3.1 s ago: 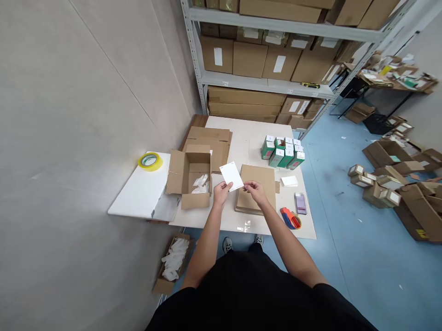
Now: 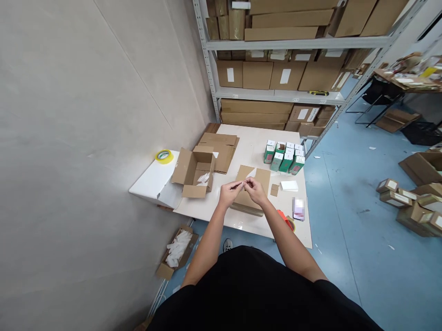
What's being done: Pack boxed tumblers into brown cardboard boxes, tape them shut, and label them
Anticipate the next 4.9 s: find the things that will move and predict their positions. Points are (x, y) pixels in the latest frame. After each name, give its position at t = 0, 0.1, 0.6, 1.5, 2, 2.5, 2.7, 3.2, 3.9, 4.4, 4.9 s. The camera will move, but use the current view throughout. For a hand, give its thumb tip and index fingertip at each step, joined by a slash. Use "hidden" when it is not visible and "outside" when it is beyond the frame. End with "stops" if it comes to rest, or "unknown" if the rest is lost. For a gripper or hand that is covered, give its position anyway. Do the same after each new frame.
white adhesive label: (249, 177) (248, 178) (240, 181) (141, 224) (84, 283) (93, 295) (100, 284) (120, 223) (245, 181) (253, 181) (251, 181)
white label backing paper: hidden hidden (237, 191) (168, 213) (145, 246) hidden hidden hidden hidden hidden hidden
left hand: (244, 185)/(244, 182) (243, 185)/(244, 184) (232, 189)/(240, 191) (130, 230)/(141, 229) (73, 295)/(87, 288) (88, 300)/(99, 297) (97, 285)/(107, 283) (135, 229)/(134, 225) (238, 190)/(226, 181) (247, 186)/(241, 178) (246, 186)/(243, 180)
right hand: (241, 183)/(243, 185) (241, 185)/(244, 187) (238, 190)/(240, 191) (175, 208)/(181, 210) (147, 245)/(149, 242) unknown

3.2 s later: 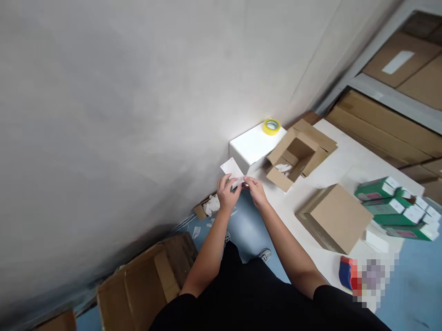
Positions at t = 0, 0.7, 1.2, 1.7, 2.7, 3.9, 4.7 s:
white adhesive label: (232, 170) (316, 194) (309, 197) (307, 206) (308, 207) hidden hidden
sealed brown cardboard box: (334, 218) (334, 218) (334, 218) (334, 218) (326, 210) (313, 191) (278, 189)
left hand: (239, 183)/(239, 179) (361, 222)/(340, 197) (352, 216)/(346, 201) (334, 208)/(332, 199) (337, 213)/(339, 204) (330, 195)/(318, 178) (324, 250)/(286, 214)
right hand: (243, 177)/(241, 183) (387, 235)/(371, 230) (361, 223)/(357, 226) (340, 216)/(346, 219) (357, 231)/(353, 231) (343, 202)/(342, 195) (351, 234)/(336, 207)

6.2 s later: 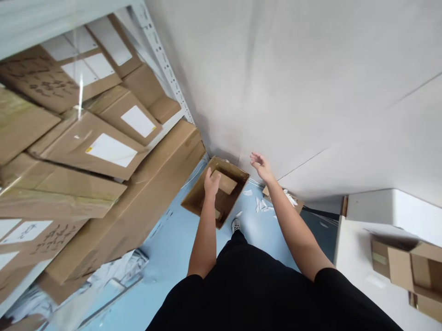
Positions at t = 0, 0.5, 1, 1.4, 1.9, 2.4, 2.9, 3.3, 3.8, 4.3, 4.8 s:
open cardboard box with a few paper scraps: (416, 273) (416, 273) (416, 273) (416, 273) (427, 263) (437, 271) outside (402, 252) (342, 215) (305, 214) (297, 221)
left hand: (220, 173)/(210, 167) (302, 178)/(296, 162) (424, 285)/(425, 259) (427, 291)/(441, 281) (396, 255)/(407, 248) (403, 259)/(414, 262) (406, 274)/(415, 276) (353, 246)/(354, 243) (309, 214)/(315, 212) (277, 201)/(281, 196) (269, 198)/(270, 194)
right hand: (250, 161)/(251, 154) (335, 194)/(338, 183) outside outside (396, 267)/(413, 271) (396, 274)/(390, 273) (401, 296)/(392, 293) (361, 272)/(354, 270) (315, 238)/(313, 239) (289, 231)/(288, 232) (284, 233)/(281, 234)

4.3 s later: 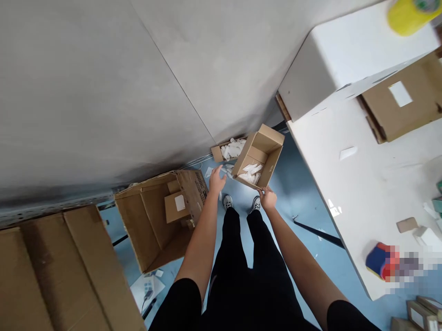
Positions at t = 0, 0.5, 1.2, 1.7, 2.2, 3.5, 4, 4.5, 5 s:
open cardboard box with a few paper scraps: (258, 159) (263, 161) (262, 163) (250, 155) (248, 147) stops
open cardboard box full of paper scraps: (231, 149) (235, 148) (231, 152) (211, 164) (211, 166) (351, 115) (356, 110) (367, 108) (365, 109)
left hand: (224, 175)/(223, 165) (227, 164)/(225, 159) (224, 165)/(225, 164) (205, 186)/(207, 184) (200, 197)/(204, 192) (346, 136)/(340, 132) (352, 130)/(342, 134) (369, 123)/(350, 129) (375, 109)/(389, 89)
right hand: (259, 188)/(259, 189) (261, 182)/(261, 184) (258, 182)/(258, 184) (244, 173)/(244, 174) (247, 170)/(247, 161) (362, 138)/(371, 126) (371, 126)/(376, 118) (379, 118)/(375, 117) (372, 115)/(367, 113)

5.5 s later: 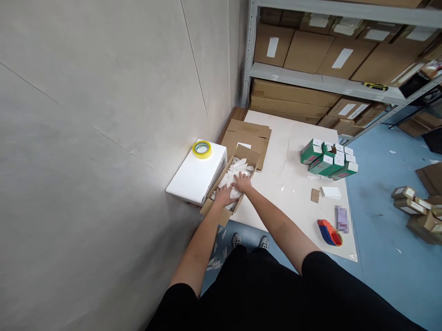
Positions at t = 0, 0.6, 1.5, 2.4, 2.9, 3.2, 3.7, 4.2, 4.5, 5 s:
green and white tumbler box: (320, 164) (320, 164) (320, 164) (320, 164) (320, 159) (318, 161) (299, 177) (288, 198) (288, 197) (290, 200)
left hand: (238, 199)/(232, 184) (236, 196)/(232, 185) (255, 193)/(252, 189) (322, 173)/(324, 163) (320, 166)/(319, 157) (318, 166)/(316, 157) (299, 181)/(298, 174) (286, 202)/(288, 197) (287, 202)/(290, 191) (290, 200)/(289, 193)
right hand: (230, 183)/(233, 175) (238, 181)/(237, 175) (276, 185)/(279, 175) (335, 177)/(338, 169) (323, 170)/(324, 160) (320, 166)/(321, 159) (305, 184)/(301, 175) (293, 211)/(289, 198) (293, 212)/(291, 197) (294, 210)/(293, 198)

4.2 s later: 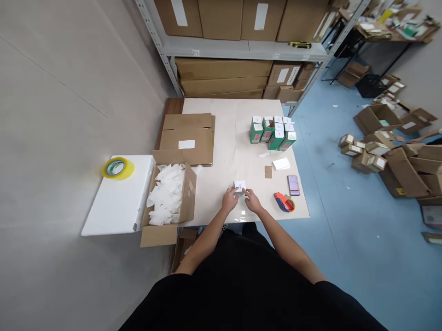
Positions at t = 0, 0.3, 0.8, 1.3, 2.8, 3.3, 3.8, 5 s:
orange and blue tape dispenser: (284, 202) (284, 202) (284, 202) (284, 202) (284, 202) (284, 200) (266, 185) (102, 221)
left hand: (237, 194)/(238, 187) (237, 193)/(239, 181) (240, 190)/(239, 183) (243, 194)/(242, 188) (235, 184)/(233, 180) (258, 194)/(260, 188) (237, 205)/(239, 200) (149, 224)/(149, 214)
right hand: (247, 199)/(241, 188) (246, 201)/(241, 187) (247, 198)/(245, 186) (247, 199)/(245, 186) (257, 197)/(259, 188) (280, 207)/(280, 204) (267, 193)/(265, 191) (174, 200)/(168, 192)

